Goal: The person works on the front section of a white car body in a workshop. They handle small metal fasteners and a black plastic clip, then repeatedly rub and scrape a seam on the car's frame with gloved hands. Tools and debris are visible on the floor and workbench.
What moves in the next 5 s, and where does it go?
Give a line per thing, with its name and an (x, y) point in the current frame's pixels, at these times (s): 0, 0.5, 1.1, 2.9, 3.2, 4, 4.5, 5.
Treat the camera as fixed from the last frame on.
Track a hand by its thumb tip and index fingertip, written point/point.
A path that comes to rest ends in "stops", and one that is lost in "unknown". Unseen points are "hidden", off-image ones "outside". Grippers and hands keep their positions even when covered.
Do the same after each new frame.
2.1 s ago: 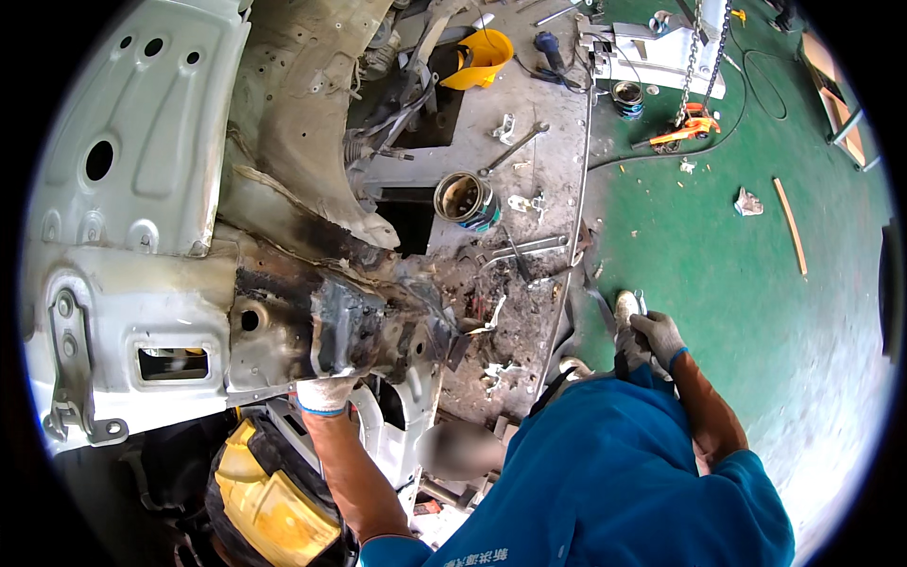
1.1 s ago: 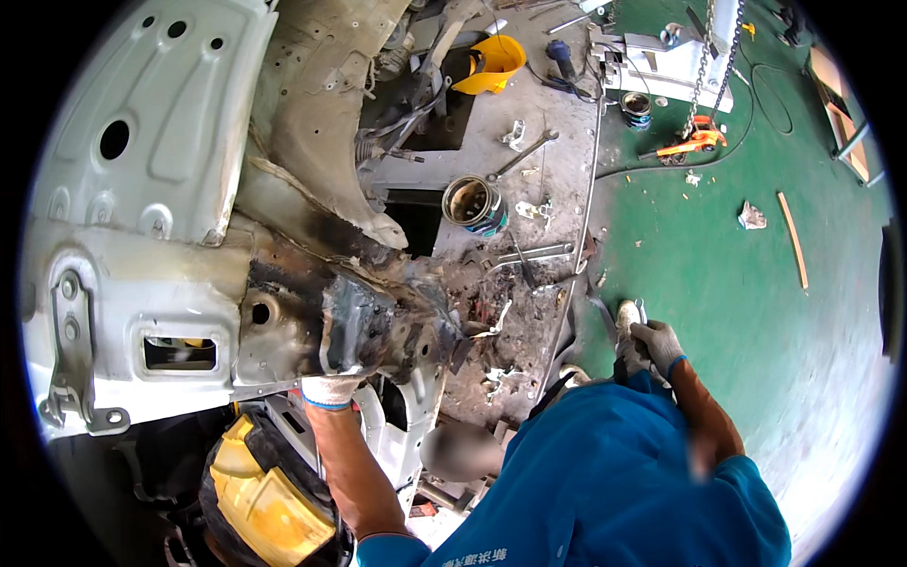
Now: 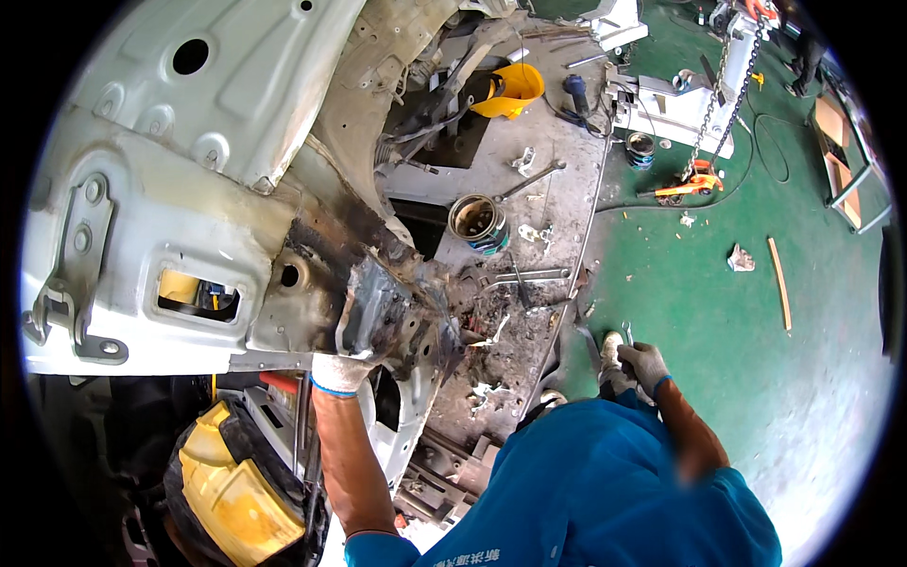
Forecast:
silver combination wrench: (629, 337) (629, 343) (620, 342) (603, 473) (553, 442) (458, 422) (364, 341) (378, 334)
left hand: (390, 339)/(374, 302) (392, 340)/(362, 287) (384, 341)/(354, 289) (361, 281)/(384, 270) (357, 302)/(362, 279) (463, 454)/(455, 421) (372, 366)/(369, 367) (370, 349)/(369, 346)
right hand: (621, 347)/(622, 359) (619, 353)/(618, 363) (611, 353)/(611, 363) (609, 498)/(616, 493) (557, 469)/(561, 451) (455, 447)/(443, 435) (500, 416)/(490, 411) (496, 413)/(486, 406)

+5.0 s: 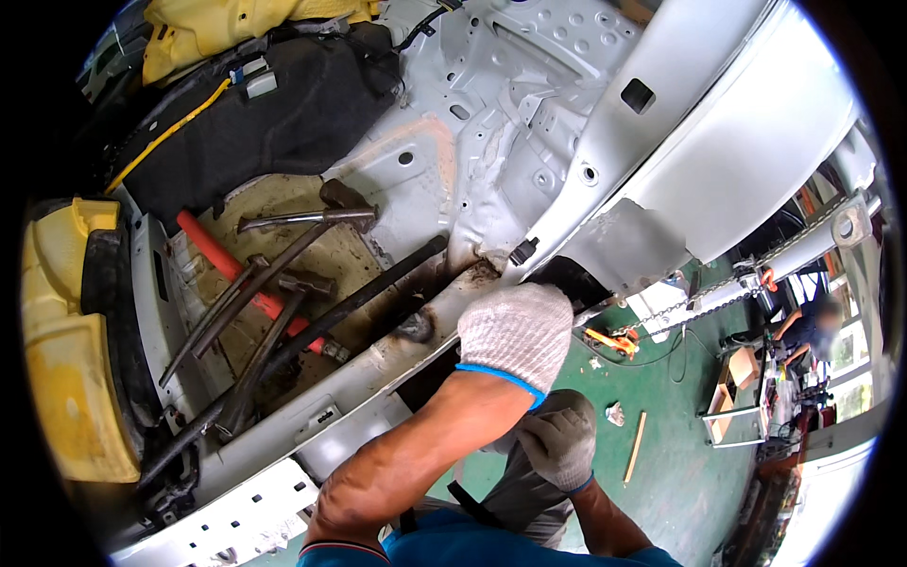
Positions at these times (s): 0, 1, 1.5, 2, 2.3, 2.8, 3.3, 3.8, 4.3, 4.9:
silver combination wrench: (532, 305) (531, 307) hidden hidden hidden (523, 321) (478, 423) (487, 402) (494, 384) (472, 400)
left hand: (541, 318)/(537, 312) (504, 349)/(504, 304) (516, 333)/(520, 292) (548, 323)/(557, 295) (535, 351)/(545, 316) (504, 347)/(504, 319) (464, 440)/(463, 423) (525, 293)/(527, 279) (489, 295)/(536, 253) (493, 264)/(495, 227)
right hand: (528, 433)/(529, 424) (521, 429)/(522, 420) (516, 430)/(519, 422) (518, 429)/(522, 423) (520, 429)/(525, 422) (515, 431)/(520, 419) (492, 433)/(483, 397) (560, 400)/(531, 401) (492, 397)/(469, 406) (477, 416)/(460, 416)

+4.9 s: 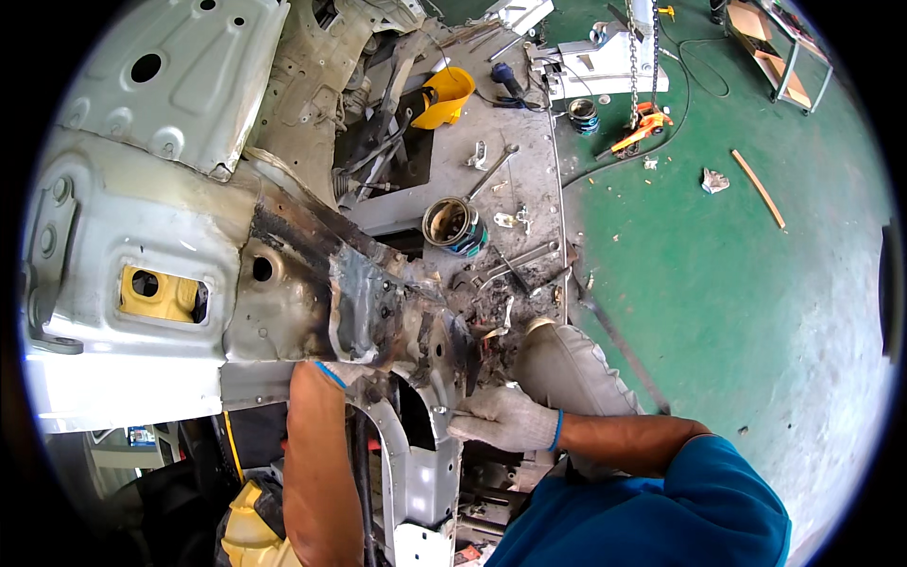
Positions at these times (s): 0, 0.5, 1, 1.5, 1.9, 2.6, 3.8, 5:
left hand: (365, 320)/(362, 277) (376, 305)/(378, 274) (380, 314)/(377, 272) (346, 294)/(369, 265) (315, 284)/(357, 262) (310, 330)/(334, 287) (375, 305)/(358, 280) (454, 459)/(460, 446)
right hand: (455, 426)/(461, 425) (453, 428)/(456, 427) (454, 432)/(455, 425) (456, 432)/(459, 427) (459, 435)/(466, 428) (461, 425)/(462, 418) (417, 375)/(432, 362) (442, 427)/(442, 415)

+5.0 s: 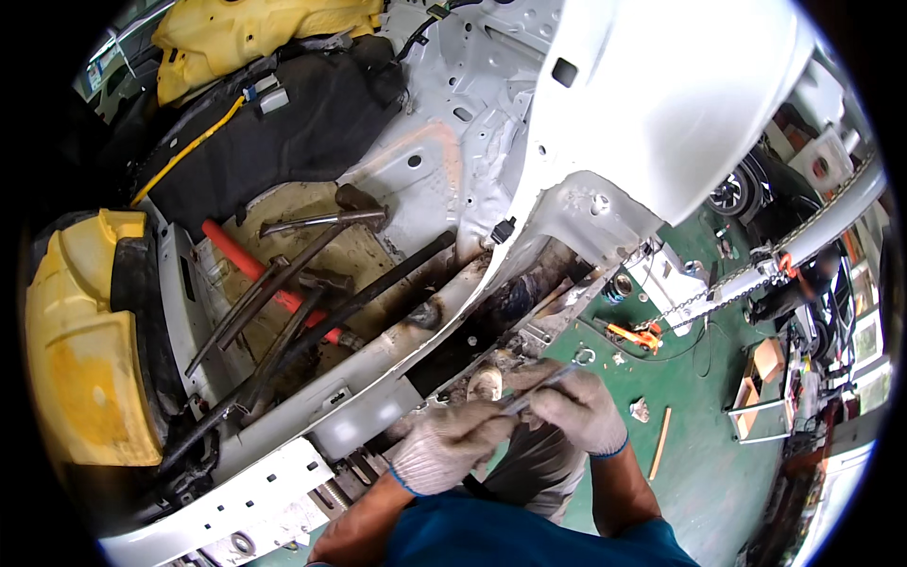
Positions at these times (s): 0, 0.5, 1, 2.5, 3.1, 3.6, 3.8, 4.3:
silver combination wrench: (543, 387) (530, 294) hidden (535, 292) hidden hidden hidden (534, 294)
left hand: (502, 427)/(503, 420) (516, 317)/(504, 324) (538, 309)/(533, 301) (521, 324)/(513, 306) (546, 299)/(540, 290) (565, 292)/(559, 281) (540, 319)/(532, 309) (522, 320)/(510, 307)
right hand: (538, 396)/(526, 385) (546, 385)/(546, 375) (549, 380)/(550, 370) (550, 376)/(550, 367) (548, 378)/(551, 371) (550, 381)/(554, 374) (550, 378)/(551, 370) (548, 374)/(546, 365)

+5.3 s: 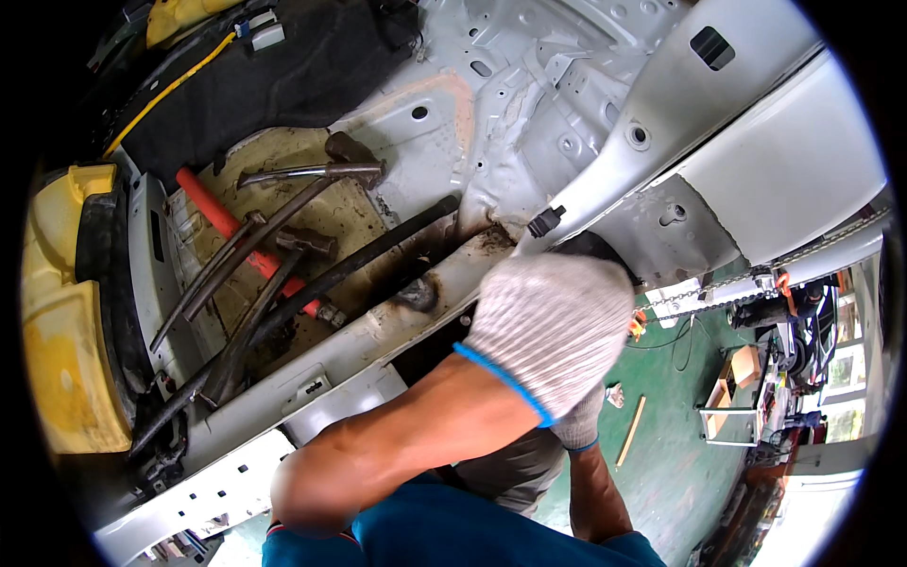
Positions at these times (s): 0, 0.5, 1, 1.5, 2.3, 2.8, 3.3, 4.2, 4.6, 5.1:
left hand: (590, 309)/(578, 300) (537, 323)/(526, 312) (532, 315)/(522, 313) (579, 306)/(565, 302) (606, 305)/(583, 305) (555, 326)/(540, 323) (532, 325)/(516, 325) (534, 329)/(519, 317) (533, 327)/(515, 308) (518, 328)/(522, 311)

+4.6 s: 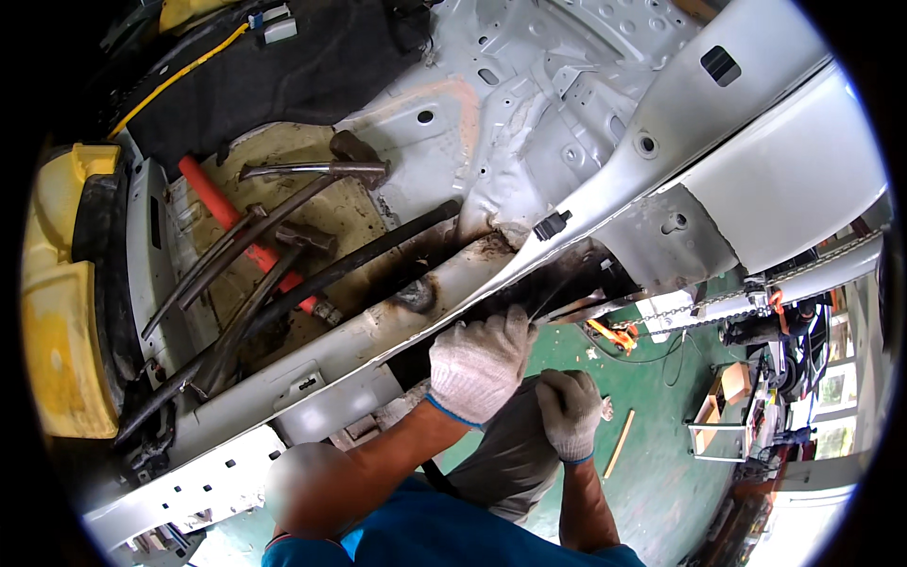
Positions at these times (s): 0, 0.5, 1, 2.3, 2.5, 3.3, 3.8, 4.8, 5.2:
silver combination wrench: (548, 301) (548, 309) (581, 281) (552, 294) (538, 297) hidden hidden (550, 293) (557, 283)
left hand: (531, 332)/(514, 312) (517, 332)/(522, 315) (548, 316)/(560, 285) (517, 326)/(514, 304) (513, 327)/(509, 305) (575, 291)/(553, 294) (587, 291)/(565, 292) (508, 325)/(509, 299) (521, 322)/(521, 300)

